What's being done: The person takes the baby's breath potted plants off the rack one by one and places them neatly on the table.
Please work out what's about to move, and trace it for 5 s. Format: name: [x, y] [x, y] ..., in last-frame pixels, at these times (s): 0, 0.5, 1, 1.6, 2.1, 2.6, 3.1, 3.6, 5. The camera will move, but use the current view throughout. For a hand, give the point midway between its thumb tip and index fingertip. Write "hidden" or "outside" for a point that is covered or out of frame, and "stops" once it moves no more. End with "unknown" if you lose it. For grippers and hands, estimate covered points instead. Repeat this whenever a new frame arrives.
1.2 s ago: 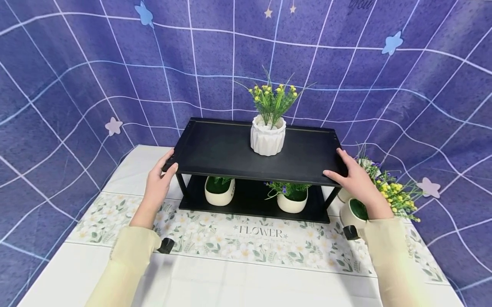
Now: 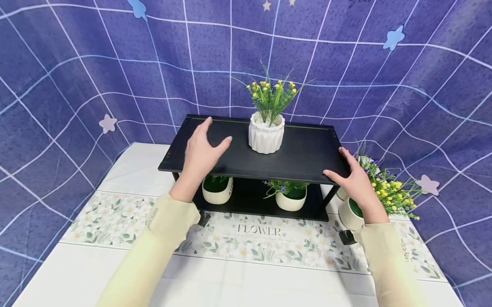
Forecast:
yellow flowers in white ribbed pot: [267, 123] [267, 123] [267, 123] [268, 123] [268, 123] [266, 125] [262, 124] [248, 127] [168, 116]
left hand: [215, 127] [242, 126] [255, 123] unknown

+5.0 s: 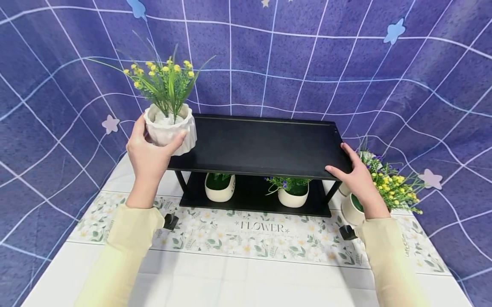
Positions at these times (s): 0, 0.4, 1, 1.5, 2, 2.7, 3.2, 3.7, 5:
yellow flowers in white ribbed pot: [169, 115] [155, 119] [135, 126] [133, 132] [133, 138] [138, 152] [142, 159] [148, 165] [148, 171]
left hand: [164, 121] [149, 123] [131, 129] [129, 135] [126, 142] [132, 155] [138, 163] [143, 169] [143, 177]

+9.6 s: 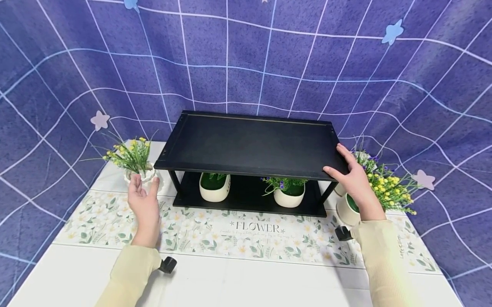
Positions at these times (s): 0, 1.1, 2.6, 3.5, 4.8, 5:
left hand: [139, 175] [155, 180] [181, 186] [204, 185] [207, 182] [207, 182]

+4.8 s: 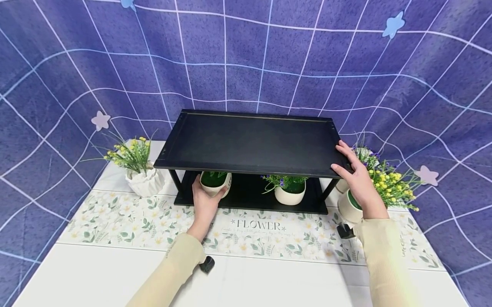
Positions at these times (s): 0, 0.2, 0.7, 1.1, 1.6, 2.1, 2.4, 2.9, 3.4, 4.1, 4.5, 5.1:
pink flowers in cream oval pot: [215, 181] [215, 181] [215, 181] [213, 182] [212, 185] [210, 188] [207, 190] [204, 192] [201, 192] [201, 192] [202, 192] [198, 194]
left hand: [207, 181] [208, 180] [208, 181] [207, 183] [204, 188] [201, 193] [199, 195] [195, 196] [188, 195] [188, 196] [188, 195] [183, 197]

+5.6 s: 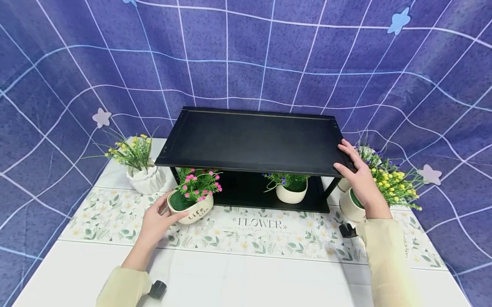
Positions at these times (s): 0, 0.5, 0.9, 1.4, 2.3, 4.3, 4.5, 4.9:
pink flowers in cream oval pot: [192, 197] [184, 202] [178, 206] [173, 209] [152, 204] [139, 198] stops
left hand: [174, 200] [164, 205] [158, 211] [151, 213] [128, 207] unknown

